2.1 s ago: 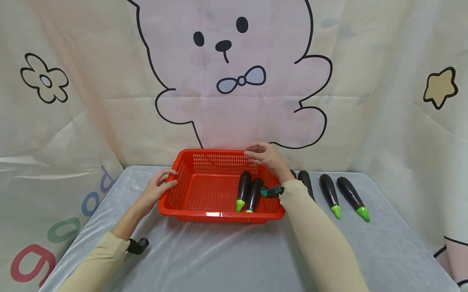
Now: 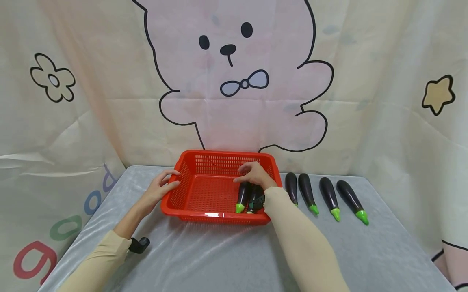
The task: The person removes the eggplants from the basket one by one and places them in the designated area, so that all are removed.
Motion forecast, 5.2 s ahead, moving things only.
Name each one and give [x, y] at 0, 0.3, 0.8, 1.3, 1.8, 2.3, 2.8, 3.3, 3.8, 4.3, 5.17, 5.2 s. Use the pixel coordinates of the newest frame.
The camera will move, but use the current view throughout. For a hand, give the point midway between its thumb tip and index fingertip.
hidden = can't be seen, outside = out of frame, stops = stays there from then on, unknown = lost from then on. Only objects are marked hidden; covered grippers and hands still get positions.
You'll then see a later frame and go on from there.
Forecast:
dark purple eggplant with green stem: [244, 192] [243, 192] [240, 190] [239, 189] [239, 190] [236, 194] [236, 194] [233, 188] [241, 176] [253, 164] [308, 165] [310, 166]
right hand: [239, 176] [239, 178] [236, 176] [235, 173] [235, 176] [232, 177] [231, 183] [230, 173] [241, 158] [256, 147] [313, 147] [314, 147]

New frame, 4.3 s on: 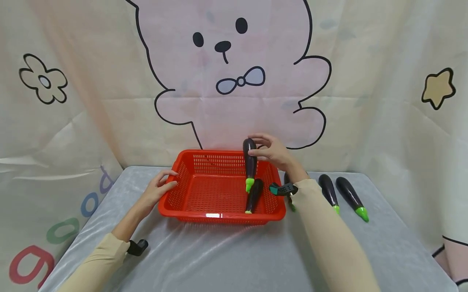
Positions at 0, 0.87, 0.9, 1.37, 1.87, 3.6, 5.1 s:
dark purple eggplant with green stem: [250, 163] [307, 163] [309, 164] [328, 176] [353, 187] [366, 198] [366, 199]
right hand: [253, 145] [311, 144] [313, 145] [331, 158] [358, 171] [366, 184] [332, 145]

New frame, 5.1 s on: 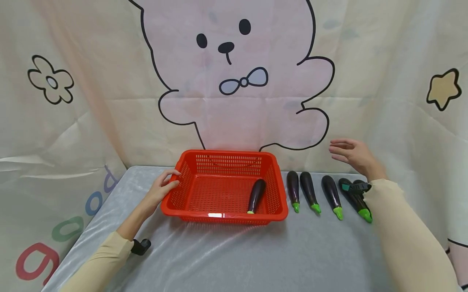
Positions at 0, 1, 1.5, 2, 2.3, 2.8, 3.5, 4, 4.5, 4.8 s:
right hand: [335, 146] [276, 141] [260, 147] [246, 156] [245, 158] [249, 164] [248, 168] [245, 165] [237, 166] [236, 170]

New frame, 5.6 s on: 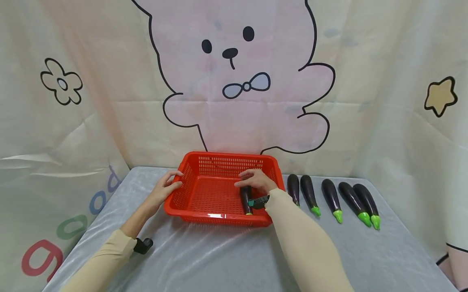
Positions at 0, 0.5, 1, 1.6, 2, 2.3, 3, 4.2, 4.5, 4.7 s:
purple eggplant with light green stem: [246, 198] [247, 197] [246, 197] [243, 195] [241, 191] [242, 182] [244, 169] [286, 158] [298, 163] [302, 164]
right hand: [240, 181] [241, 184] [240, 184] [239, 181] [239, 175] [241, 164] [246, 151] [289, 140] [302, 143] [307, 145]

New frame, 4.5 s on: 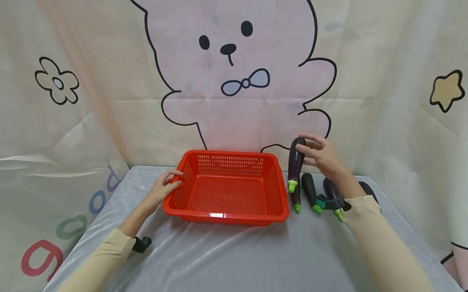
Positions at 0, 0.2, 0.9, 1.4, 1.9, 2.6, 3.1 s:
purple eggplant with light green stem: [295, 163] [301, 164] [312, 175] [316, 187] [310, 215] [312, 235] [309, 237]
right hand: [302, 141] [308, 143] [316, 153] [318, 167] [312, 194] [313, 212] [309, 214]

